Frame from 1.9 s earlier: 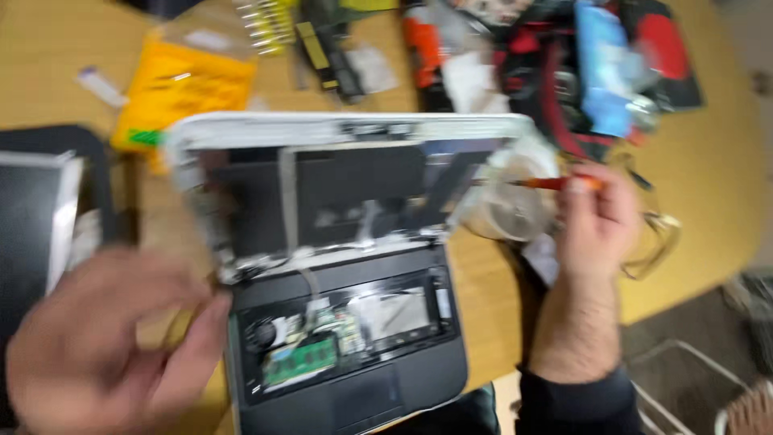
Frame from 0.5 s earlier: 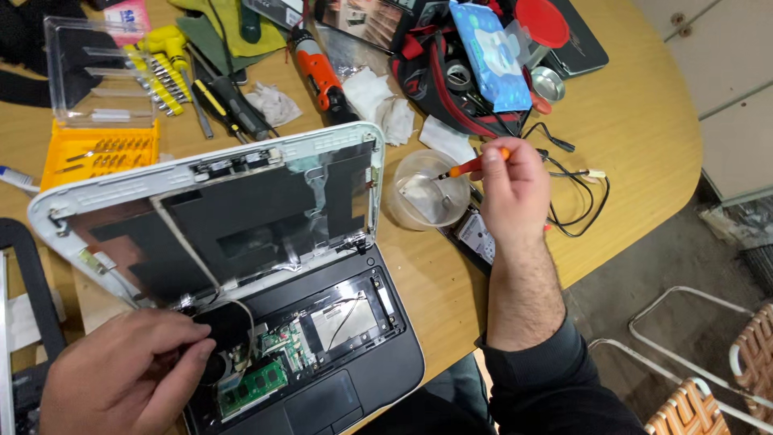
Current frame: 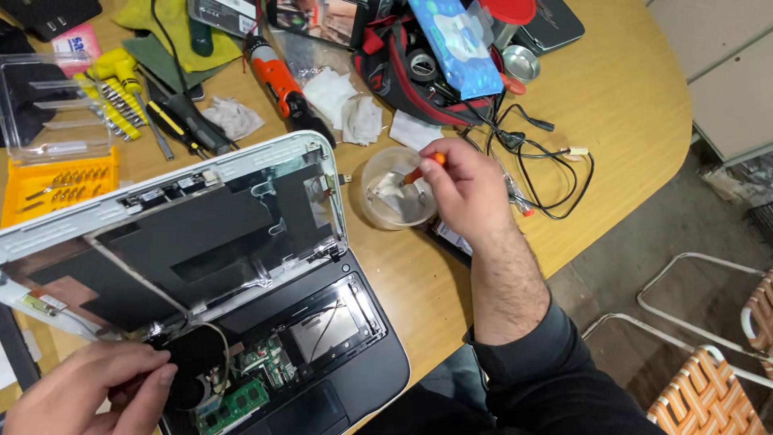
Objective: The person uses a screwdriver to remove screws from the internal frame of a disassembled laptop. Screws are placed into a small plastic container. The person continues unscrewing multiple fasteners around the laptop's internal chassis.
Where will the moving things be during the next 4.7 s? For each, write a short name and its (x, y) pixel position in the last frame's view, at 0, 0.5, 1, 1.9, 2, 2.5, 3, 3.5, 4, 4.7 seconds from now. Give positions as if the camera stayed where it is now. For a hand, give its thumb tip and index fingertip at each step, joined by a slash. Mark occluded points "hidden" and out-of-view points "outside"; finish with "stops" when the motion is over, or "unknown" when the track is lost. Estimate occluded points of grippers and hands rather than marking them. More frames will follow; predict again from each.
orange-red screwdriver: (419, 172) (420, 166) (399, 177) (422, 172) (408, 195) (275, 324) (264, 317) (262, 318) (253, 331) (242, 353)
tiny metal screw: hidden hidden hidden hidden (363, 210) (209, 378) (197, 373) (195, 372) (185, 379) (166, 382)
left hand: (172, 368)/(165, 357) (167, 356)/(163, 347) (157, 360)/(154, 355) (188, 373)/(183, 351) (193, 383)/(193, 353) (203, 404)/(184, 355) (180, 382)/(187, 370) (191, 376)/(188, 372) (181, 376)/(185, 374) (188, 392)/(171, 352)
right hand: (424, 163)/(423, 159) (433, 157)/(427, 148) (407, 180)/(402, 161) (450, 167)/(441, 153) (442, 188)/(427, 171) (315, 307)/(299, 273) (299, 292)/(281, 269) (297, 296)/(279, 270) (290, 314)/(271, 282) (278, 355)/(264, 326)

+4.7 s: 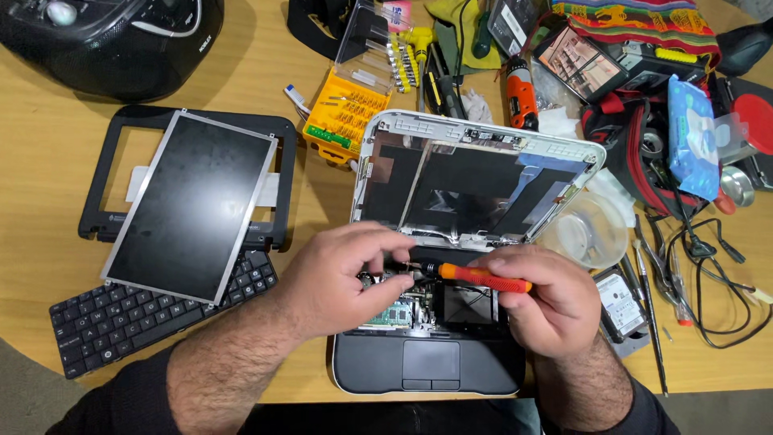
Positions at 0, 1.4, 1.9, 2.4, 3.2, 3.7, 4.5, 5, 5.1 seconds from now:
orange-red screwdriver: (469, 275) (364, 259) (351, 253) (352, 251) stops
left hand: (407, 280)/(414, 246) (344, 249)/(351, 246) (356, 269)/(353, 260) (358, 296)/(349, 257) (363, 292)/(357, 241) (342, 258)/(355, 242) (374, 270)/(353, 248) (348, 265)/(357, 262) (358, 286)/(361, 257)
right hand: (504, 292)/(492, 267) (360, 264)/(356, 244) (334, 272)/(338, 231) (331, 264)/(340, 242) (333, 260)/(362, 241) (339, 270)/(346, 244) (335, 268)/(372, 249) (346, 270)/(348, 243) (341, 263)/(368, 248)

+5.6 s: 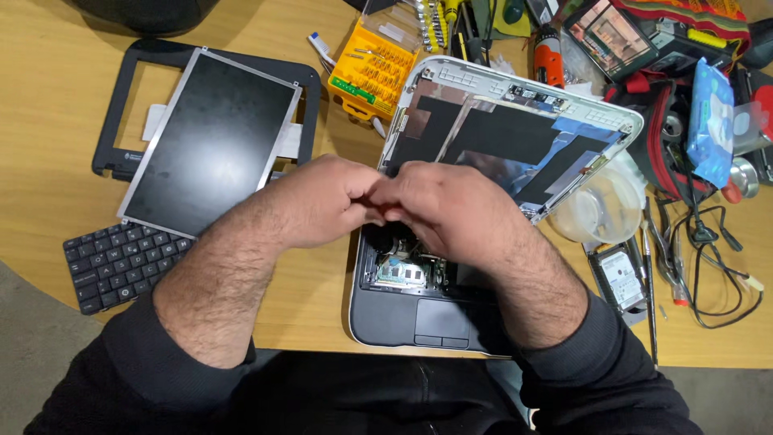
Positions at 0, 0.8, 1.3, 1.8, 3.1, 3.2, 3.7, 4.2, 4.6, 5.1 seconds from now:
left hand: (375, 208)/(384, 217) (383, 225)/(382, 217) (382, 217)/(380, 218) (390, 225)/(378, 228) (380, 222)/(379, 224) (385, 224)/(381, 225) (390, 217)/(384, 225) (386, 222)/(386, 224) (377, 220)/(381, 222) (391, 218)/(390, 222)
right hand: (378, 214)/(372, 201) (369, 213)/(388, 195) (366, 221)/(373, 195) (372, 222)/(374, 191) (370, 210)/(366, 199) (369, 218)/(382, 193) (368, 215)/(391, 192) (371, 219)/(354, 184) (374, 215)/(360, 192) (374, 210)/(390, 187)

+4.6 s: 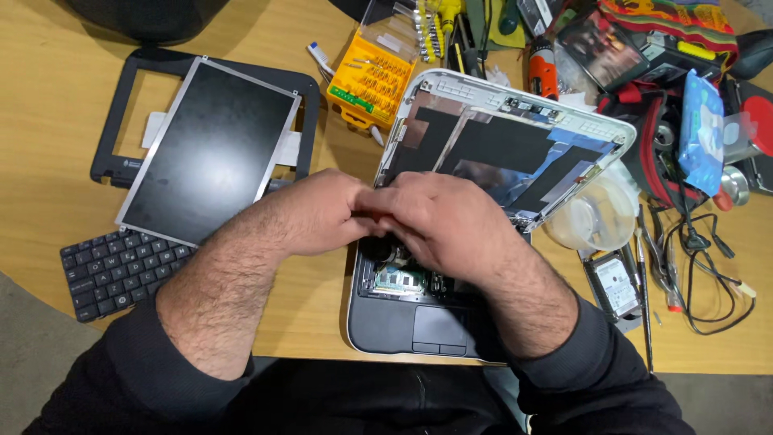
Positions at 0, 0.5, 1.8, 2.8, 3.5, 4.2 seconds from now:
orange-red screwdriver: (380, 215) (391, 204) (395, 210) (408, 214) (395, 216) (389, 220)
left hand: (376, 226)/(380, 228) (390, 224)/(389, 228) (380, 227)/(380, 229) (358, 232)/(357, 227) (355, 231)/(354, 226) (367, 229)/(368, 223)
right hand: (374, 222)/(360, 199) (373, 216)/(389, 193) (369, 225)/(396, 200) (419, 217)/(410, 200) (400, 221)/(396, 203) (393, 227)/(380, 207)

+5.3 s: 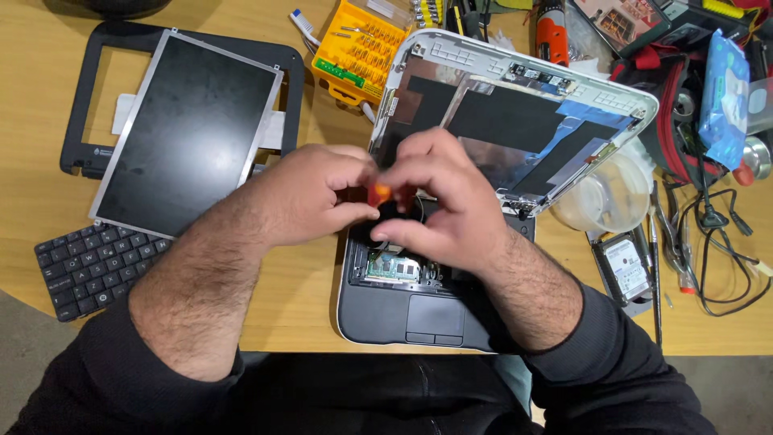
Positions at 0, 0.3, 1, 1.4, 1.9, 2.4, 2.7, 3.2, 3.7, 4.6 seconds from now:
left hand: (376, 214)/(375, 202) (392, 224)/(373, 199) (374, 212)/(376, 197) (364, 213)/(364, 192) (368, 204)/(346, 206) (377, 199)/(351, 201) (375, 201)/(362, 200) (373, 208)/(375, 205) (379, 219)/(374, 200) (385, 227)/(372, 192)
right hand: (376, 236)/(382, 185) (380, 209)/(363, 188) (384, 203)/(360, 188) (388, 197)/(378, 181) (395, 194)/(377, 185) (392, 194)/(374, 185) (392, 194)/(374, 185) (390, 201)/(366, 200) (387, 197)/(359, 186) (379, 197)/(369, 182)

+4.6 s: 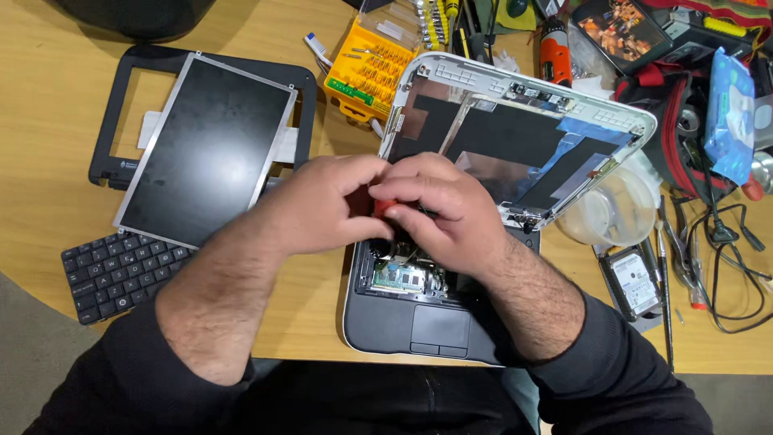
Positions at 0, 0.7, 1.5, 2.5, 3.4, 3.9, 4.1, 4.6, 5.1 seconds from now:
orange-red screwdriver: (384, 208) (386, 203) (388, 204) (337, 167) (370, 194) (380, 200) (387, 194) (389, 193) (388, 207)
left hand: (391, 238)/(378, 204) (387, 235)/(377, 198) (379, 223)/(395, 178) (362, 186)/(358, 179) (383, 219)/(372, 195) (384, 218)/(374, 205) (382, 224)/(370, 208) (376, 213)/(366, 209) (383, 222)/(385, 207)
right hand: (385, 209)/(375, 195) (388, 205)/(378, 186) (405, 193)/(381, 189) (381, 224)/(379, 224) (383, 214)/(380, 180) (370, 215)/(374, 176) (379, 206)/(383, 172) (382, 201)/(384, 173) (395, 210)/(372, 187)

